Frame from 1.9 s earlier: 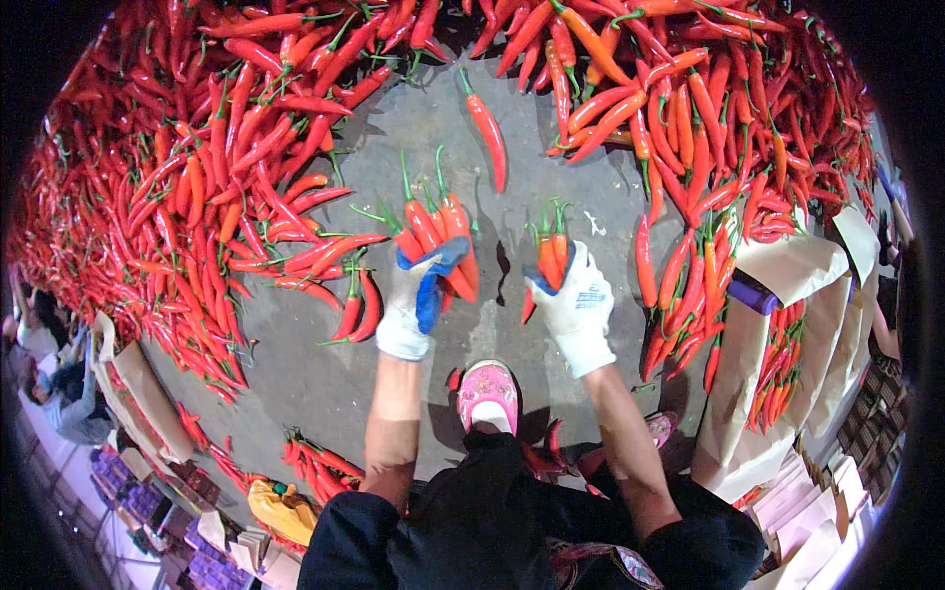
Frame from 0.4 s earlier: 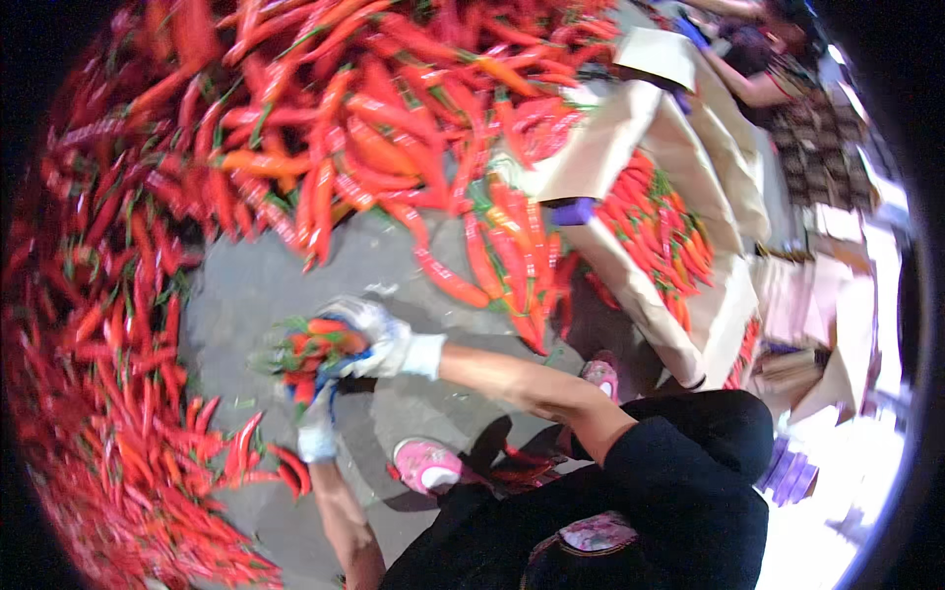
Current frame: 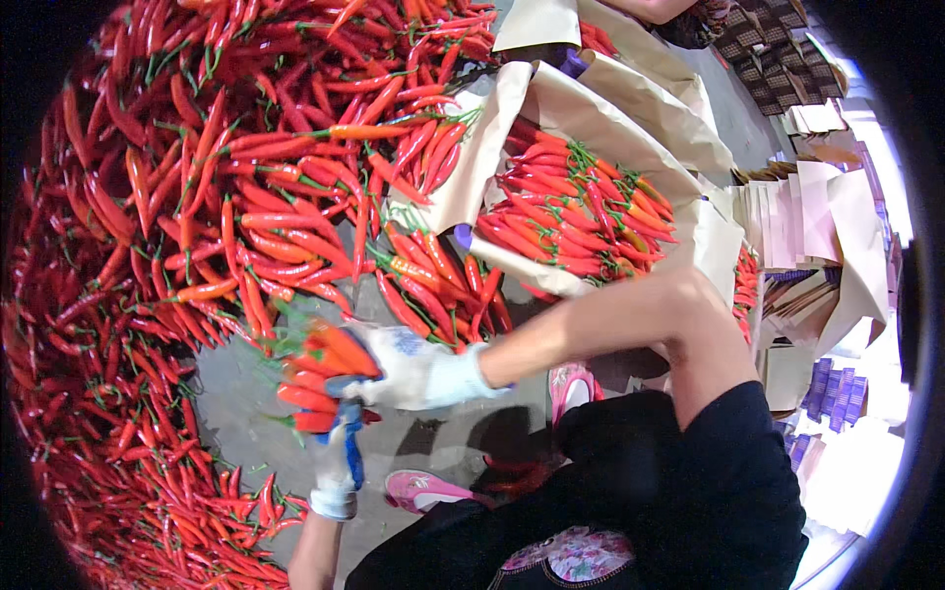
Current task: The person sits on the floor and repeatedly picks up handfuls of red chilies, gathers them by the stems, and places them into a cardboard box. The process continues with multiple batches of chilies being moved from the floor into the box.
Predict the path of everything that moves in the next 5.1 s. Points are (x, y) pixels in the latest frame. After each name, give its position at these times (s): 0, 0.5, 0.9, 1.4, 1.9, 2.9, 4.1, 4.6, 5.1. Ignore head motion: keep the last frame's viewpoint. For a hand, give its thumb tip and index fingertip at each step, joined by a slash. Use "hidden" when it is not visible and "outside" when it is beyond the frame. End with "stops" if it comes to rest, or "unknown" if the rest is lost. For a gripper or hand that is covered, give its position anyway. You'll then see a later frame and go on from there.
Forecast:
bunch of red chilies: (320, 375) (554, 210) (533, 164) (551, 166) hidden hidden hidden hidden hidden
orange-red chili: hidden hidden hidden hidden hidden (276, 376) (296, 402) (321, 413) (321, 413)
left hand: (349, 402)/(340, 382) (546, 213)/(532, 191) (557, 127)/(565, 99) (469, 278)/(465, 252) (380, 389)/(368, 369) (292, 391)/(268, 386) (260, 457)/(258, 440) (269, 461)/(267, 447) (280, 435)/(278, 426)
right hand: (334, 397)/(339, 330) (574, 201)/(542, 192) (543, 156)/(522, 153) (541, 180)/(524, 184) (467, 310)/(444, 297) (295, 377)/(304, 351) (304, 368)/(288, 361) (296, 390)/(283, 393) (322, 354)/(314, 329)

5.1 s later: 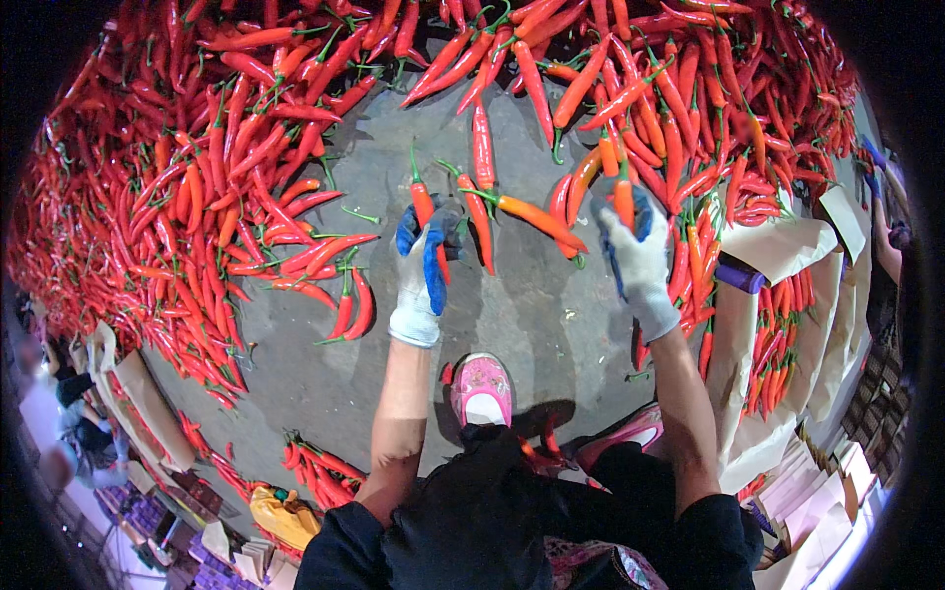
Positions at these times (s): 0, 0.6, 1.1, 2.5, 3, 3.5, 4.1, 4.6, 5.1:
bunch of red chilies: (428, 218) (479, 174) (461, 141) (497, 92) (467, 216) (428, 253) (432, 244) (430, 239) (400, 100)
orange-red chili: (540, 221) (670, 223) (697, 265) hidden hidden hidden hidden hidden hidden
small handful of red chilies: hidden hidden hidden hidden (493, 190) (450, 190) (505, 178) (560, 253) (552, 213)
left hand: (443, 214)/(442, 204) (467, 190)/(474, 156) (470, 158)/(461, 121) (525, 97)/(523, 94) (489, 207)/(484, 204) (441, 247)/(438, 227) (451, 234)/(445, 224) (450, 232)/(442, 221) (428, 106)/(404, 96)
right hand: (596, 211)/(602, 186) (666, 243)/(680, 221) (565, 263)/(587, 230) (555, 107)/(549, 122) (542, 204)/(536, 221) (444, 221)/(465, 188) (492, 203)/(528, 171) (543, 277)/(571, 239) (538, 228)/(545, 241)

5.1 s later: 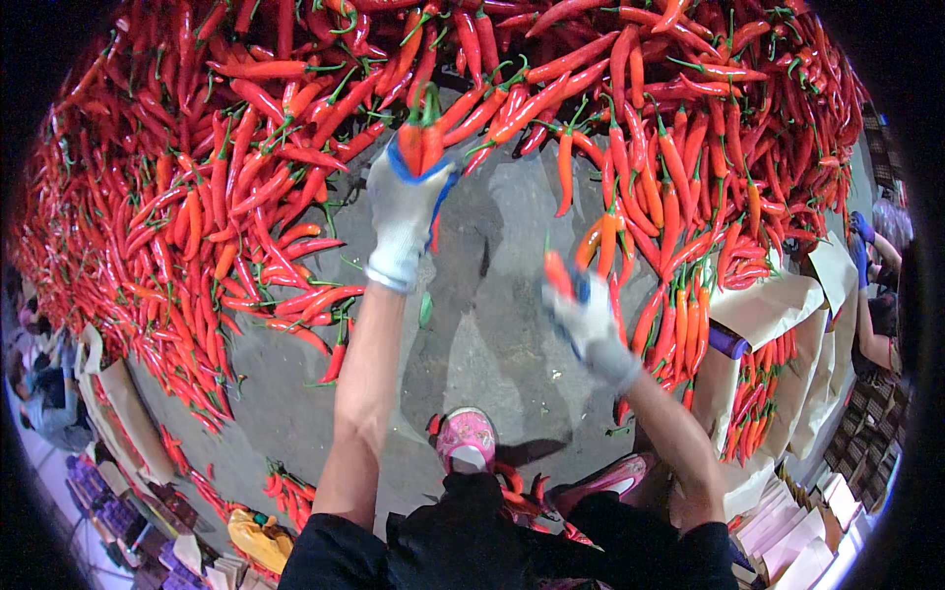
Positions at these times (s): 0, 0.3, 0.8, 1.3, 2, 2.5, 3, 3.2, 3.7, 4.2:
bunch of red chilies: (421, 147) (482, 119) (433, 249) (438, 218) (435, 292) (441, 293) (449, 291) (497, 282) (527, 284) (527, 261)
small handful of red chilies: (558, 274) (535, 124) (570, 274) (557, 204) (568, 245) (549, 220) (554, 269) (531, 278) hidden hidden
left hand: (449, 158)/(425, 143) (496, 140)/(473, 106) (459, 262)/(450, 249) (459, 209)/(454, 211) (462, 295)/(446, 287) (469, 292)/(455, 286) (475, 299)/(448, 282) (495, 299)/(466, 278) (523, 303)/(522, 282) (531, 261)/(530, 235)
right hand: (543, 289)/(549, 302) (514, 125)/(515, 149) (549, 287)/(557, 271) (545, 225)/(563, 177) (538, 251)/(553, 234) (545, 236)/(562, 210) (540, 277)/(557, 251) (517, 284)/(541, 258) (535, 280)/(537, 269) (540, 239)/(539, 250)

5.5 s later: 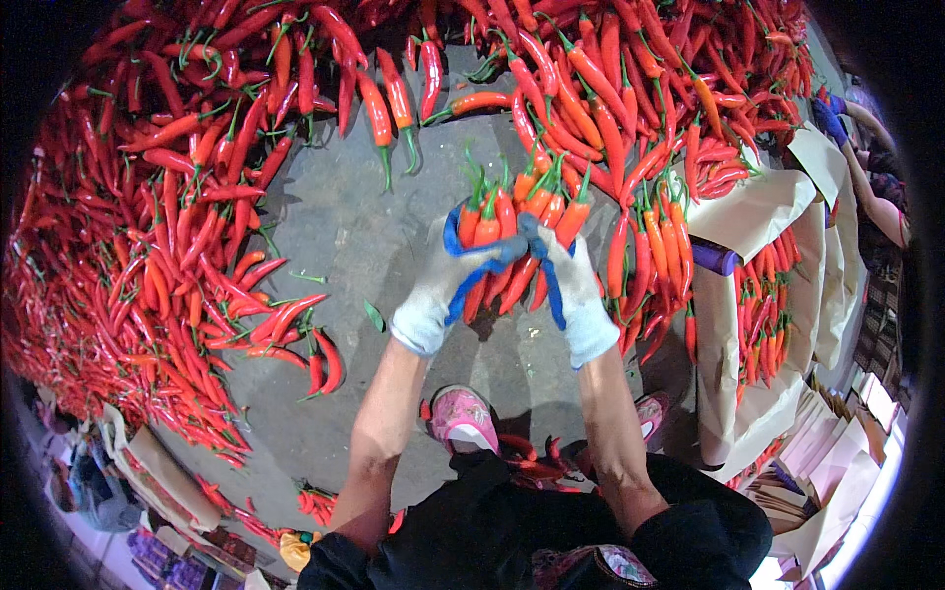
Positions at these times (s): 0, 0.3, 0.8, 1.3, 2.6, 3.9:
bunch of red chilies: (517, 233) (507, 264) (464, 313) (424, 286) (781, 302) hidden
left hand: (517, 241)/(507, 224) (501, 260)/(497, 254) (447, 324)/(440, 276) (422, 316)/(416, 288) (783, 277)/(787, 257) (531, 146)/(480, 96)
right hand: (527, 226)/(522, 213) (513, 253)/(515, 236) (468, 329)/(485, 266) (455, 315)/(468, 250) (773, 345)/(763, 328) (540, 142)/(563, 111)

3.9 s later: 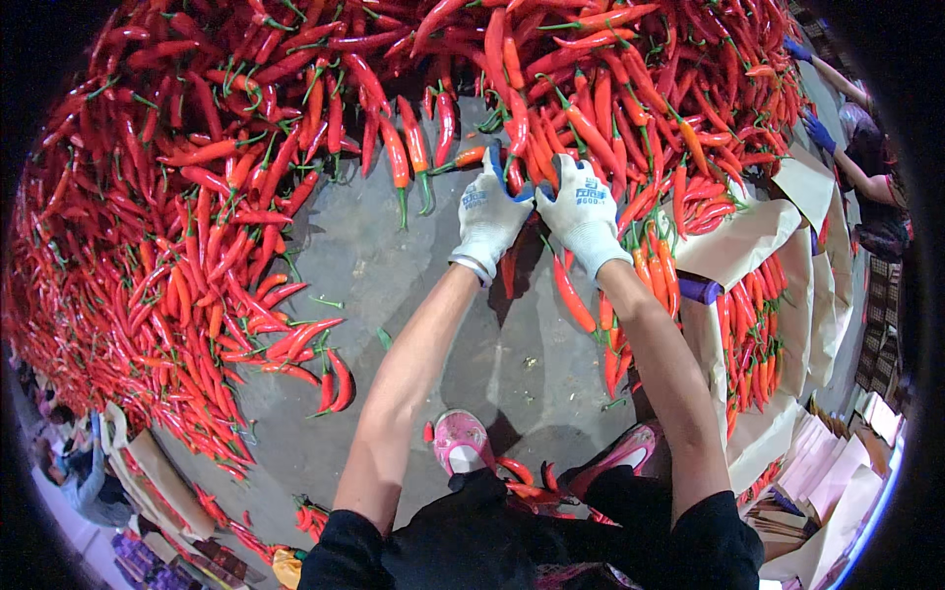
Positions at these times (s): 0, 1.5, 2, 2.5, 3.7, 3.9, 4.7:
bunch of red chilies: hidden hidden hidden hidden (358, 311) (373, 330) (467, 259)
small handful of red chilies: hidden (490, 151) (603, 257) (589, 277) (462, 266) (500, 278) (479, 333)
left hand: (531, 191)/(488, 145) (418, 283)/(424, 257) (429, 296)/(446, 277) (520, 266)/(520, 229) (347, 324)/(366, 290) (352, 338)/(379, 308) (457, 290)/(448, 254)
right hand: (540, 187)/(560, 159) (481, 178)/(491, 158) (603, 268)/(604, 253) (578, 285)/(589, 266) (469, 294)/(477, 254) (489, 302)/(504, 263) (480, 356)/(494, 322)

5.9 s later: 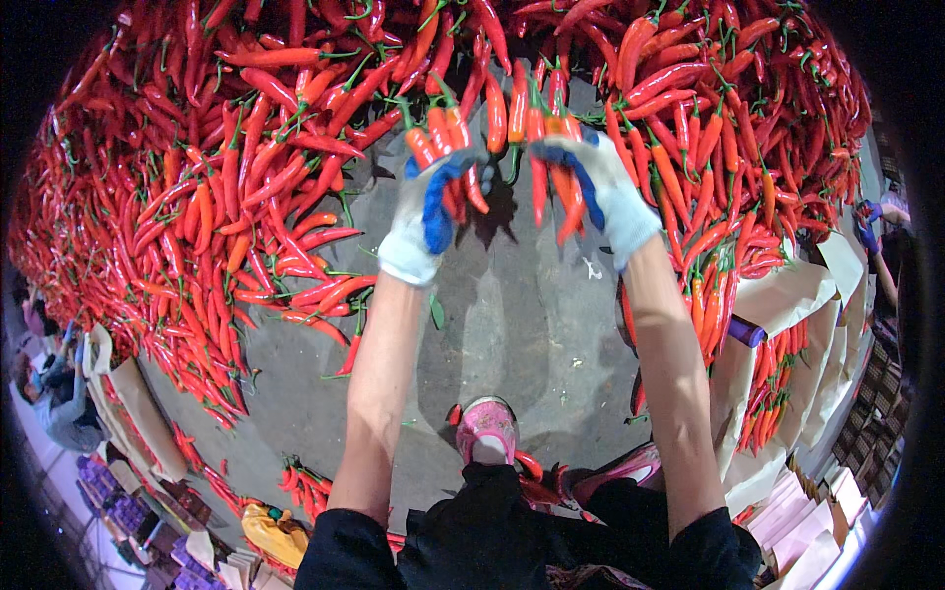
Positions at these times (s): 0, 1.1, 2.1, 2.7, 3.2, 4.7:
bunch of red chilies: (446, 150) (440, 223) (479, 287) (479, 286) (561, 289) (774, 404)
small handful of red chilies: (555, 159) (552, 262) hidden hidden hidden hidden
left hand: (466, 160)/(470, 149) (467, 240)/(443, 233) (477, 301)/(470, 284) (466, 303)/(465, 263) (518, 322)/(534, 308) (770, 413)/(763, 404)
right hand: (536, 150)/(538, 145) (542, 267)/(546, 245) (492, 298)/(497, 274) (476, 308)/(500, 272) (586, 310)/(583, 286) (770, 425)/(767, 412)

